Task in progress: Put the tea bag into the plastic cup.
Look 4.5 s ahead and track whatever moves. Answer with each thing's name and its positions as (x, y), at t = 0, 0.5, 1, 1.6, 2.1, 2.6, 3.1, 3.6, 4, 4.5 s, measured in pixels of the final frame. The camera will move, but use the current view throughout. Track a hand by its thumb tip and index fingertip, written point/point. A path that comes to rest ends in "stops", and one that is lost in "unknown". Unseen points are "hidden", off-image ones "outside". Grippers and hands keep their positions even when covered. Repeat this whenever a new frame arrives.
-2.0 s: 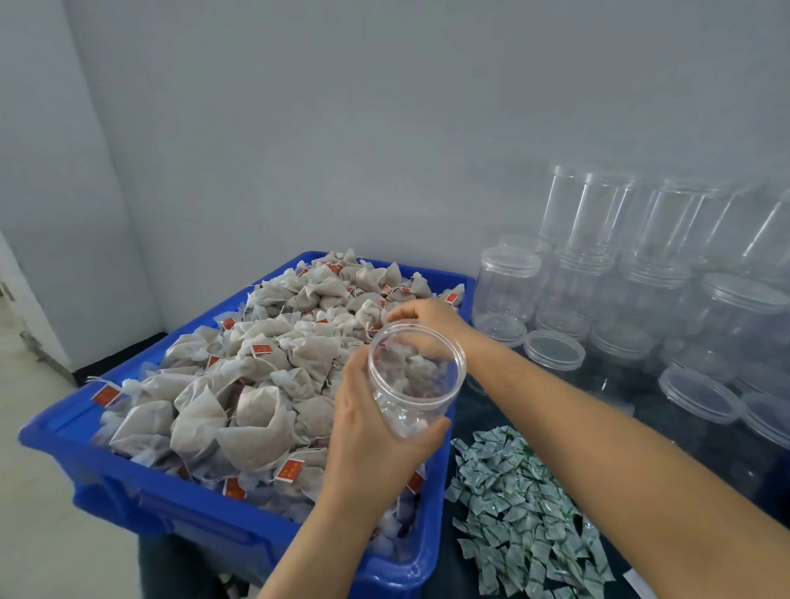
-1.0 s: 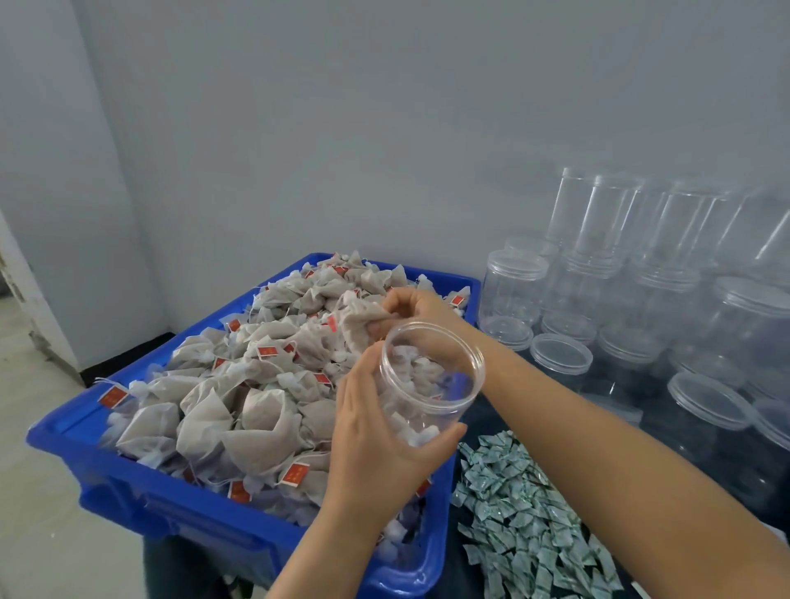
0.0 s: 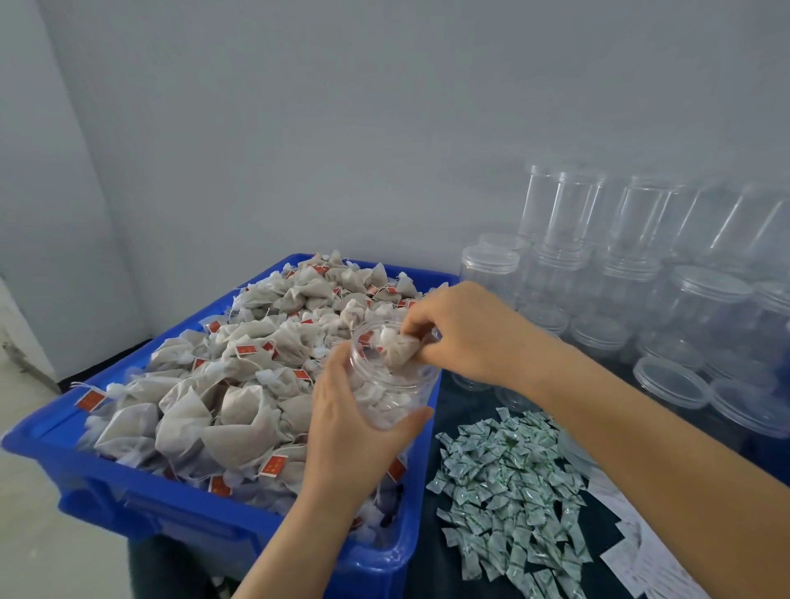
clear plastic cup: (393, 373) (398, 382) (408, 384) (401, 379) (409, 382) (410, 384) (404, 379) (406, 380) stops
white tea bag: hidden hidden hidden hidden (328, 349) (336, 350) (388, 304) (432, 291) (415, 355) hidden
left hand: (434, 416)/(359, 335) (441, 422)/(370, 337) (442, 428)/(379, 337) (433, 428)/(376, 338) (434, 429)/(383, 338) (437, 429)/(392, 340) (437, 428)/(379, 339) (439, 427)/(379, 341) (446, 431)/(382, 341) (454, 434)/(394, 341)
right hand: (418, 346)/(399, 345) (394, 372)/(408, 381) (413, 399)/(400, 400) (404, 310)/(386, 296) unknown

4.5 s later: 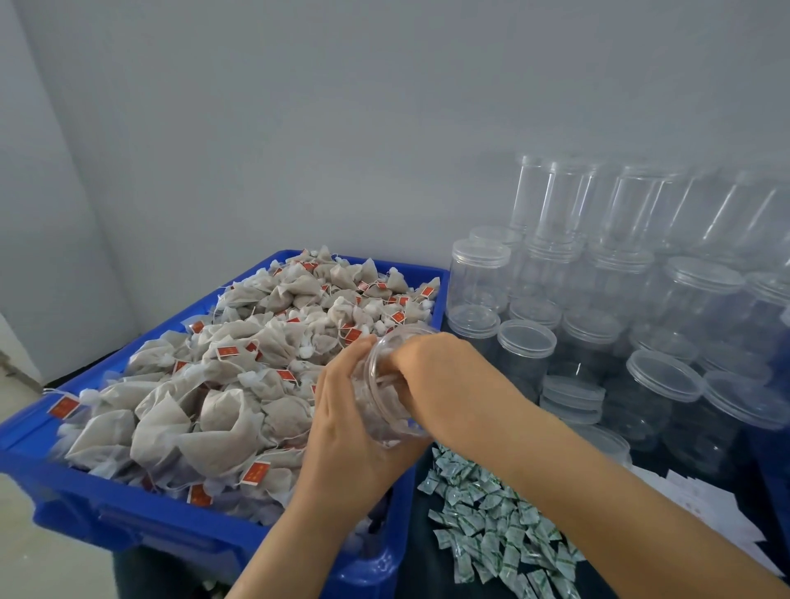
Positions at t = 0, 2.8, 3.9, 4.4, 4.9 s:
clear plastic cup: (393, 388) (398, 382) (384, 377) (377, 379) (384, 380)
white tea bag: hidden (328, 304) (380, 356) hidden hidden
left hand: (443, 437)/(379, 341) (424, 422)/(358, 347) (432, 415)/(361, 336) (428, 421)/(362, 337) (437, 433)/(362, 338)
right hand: (399, 362)/(394, 374) (313, 295)/(311, 289) (386, 344)/(361, 340) (350, 362)/(336, 362) (383, 385)/(362, 405)

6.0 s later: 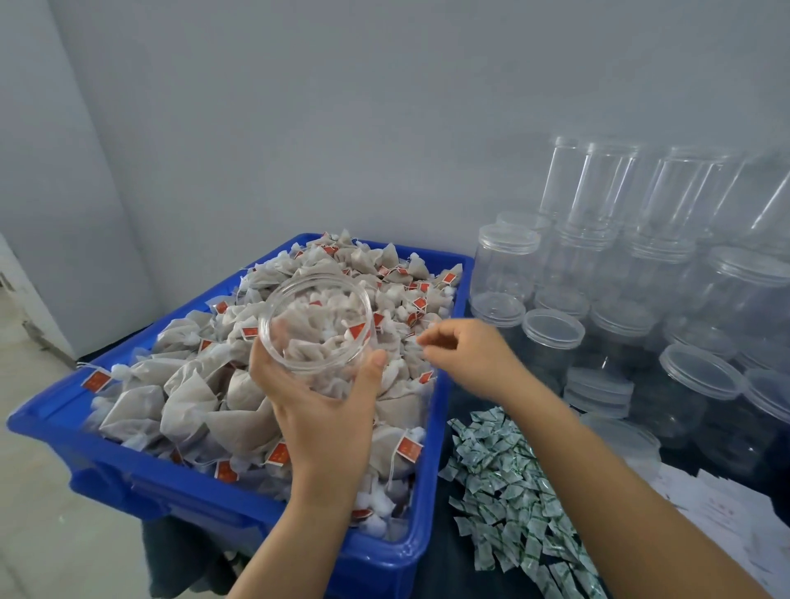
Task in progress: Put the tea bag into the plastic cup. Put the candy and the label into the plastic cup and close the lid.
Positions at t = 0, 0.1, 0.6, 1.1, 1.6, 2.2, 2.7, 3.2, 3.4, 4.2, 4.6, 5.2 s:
clear plastic cup: (318, 338) (316, 339) (330, 338) (329, 337) (374, 345) (392, 354) (401, 361) (410, 363) (407, 362) (436, 352) (587, 542) (541, 531)
white tea bag: (401, 405) (401, 405) (395, 408) (413, 376) (470, 271) (391, 330) (398, 348) hidden hidden hidden hidden hidden
left hand: (385, 359)/(277, 320) (382, 358)/(273, 320) (389, 360)/(285, 316) (392, 362)/(285, 314) (423, 378)/(343, 314) (451, 394)/(366, 315) (446, 392)/(375, 318) (449, 408)/(384, 323) (445, 409)/(384, 323) (492, 411)/(405, 316) outside/(556, 471) outside/(524, 481)
right hand: (419, 349)/(408, 344) (398, 379)/(393, 364) (385, 419)/(385, 396) (407, 367)/(418, 369) (468, 259)/(482, 248) (398, 328)/(397, 312) (413, 327)/(387, 323) (433, 365)/(426, 385) (417, 367)/(407, 378) (535, 496)/(537, 482) (555, 505)/(546, 509) (566, 481)/(575, 480)

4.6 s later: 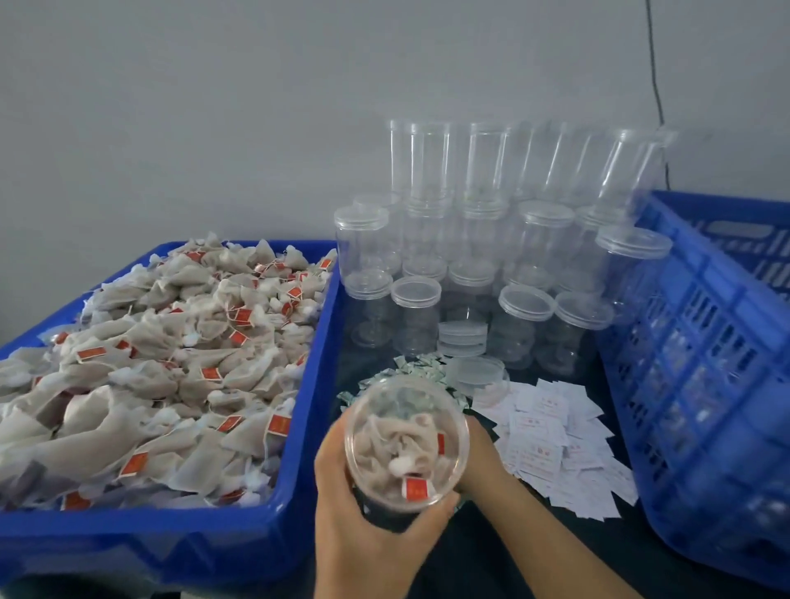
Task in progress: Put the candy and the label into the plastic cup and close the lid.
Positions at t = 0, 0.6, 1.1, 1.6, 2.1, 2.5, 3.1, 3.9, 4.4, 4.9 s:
clear plastic cup: (405, 448) (400, 458) (428, 454) (436, 457) (452, 456) (479, 474) stops
green wrapped candy: hidden hidden (429, 422) (430, 466) hidden hidden hidden hidden hidden hidden
white paper label with red print: hidden hidden hidden hidden hidden hidden hidden (542, 416) (540, 378) (484, 445)
left hand: (482, 518)/(377, 401) (445, 506)/(381, 422) (475, 501)/(412, 413) (488, 513)/(417, 417) (503, 519)/(430, 421) (526, 545)/(461, 437) (529, 544)/(456, 435) (525, 542)/(453, 435) stops
right hand: (429, 439)/(423, 445) (430, 415)/(433, 412) (434, 417)/(431, 423) (434, 448)/(426, 445) (546, 395)/(548, 403) (537, 421)/(551, 412) (547, 416)/(542, 415) (548, 395)/(548, 404) (540, 376)/(542, 364) (485, 430)/(496, 432)

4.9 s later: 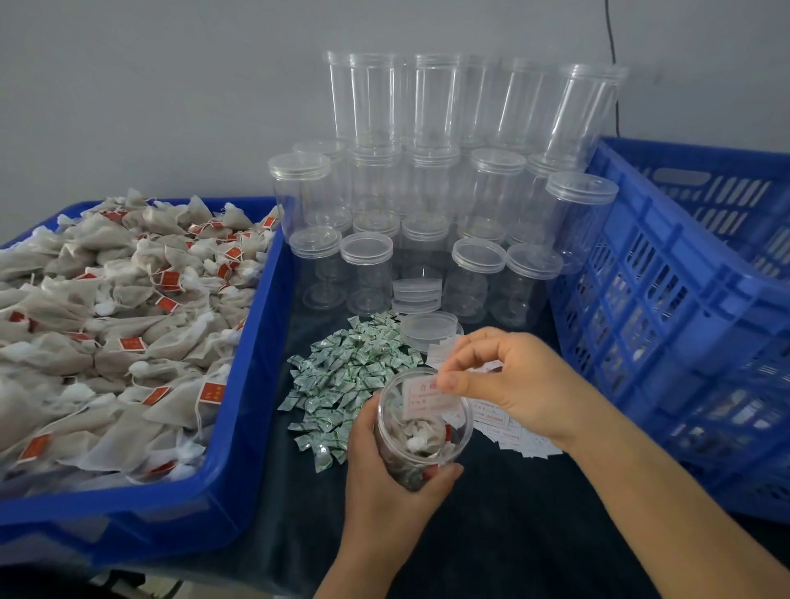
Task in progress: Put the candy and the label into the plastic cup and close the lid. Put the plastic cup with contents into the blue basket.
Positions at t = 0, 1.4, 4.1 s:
white paper label with red print: (427, 396) (420, 431) hidden
left hand: (466, 482)/(397, 393) (458, 475)/(390, 389) (489, 444)/(467, 387)
right hand: (429, 382)/(439, 383) (408, 368)/(408, 346) (709, 336)/(694, 339)

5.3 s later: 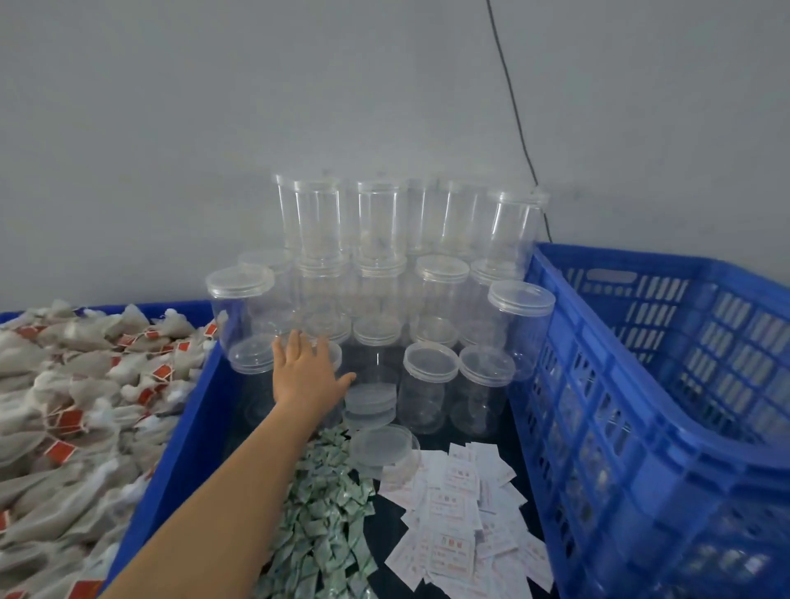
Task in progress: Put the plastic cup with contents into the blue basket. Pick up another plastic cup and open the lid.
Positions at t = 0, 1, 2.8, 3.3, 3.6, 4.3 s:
clear plastic cup: (320, 388) hidden hidden outside outside (416, 573)
clear round plastic lid: (316, 356) hidden hidden (376, 560) outside (379, 549)

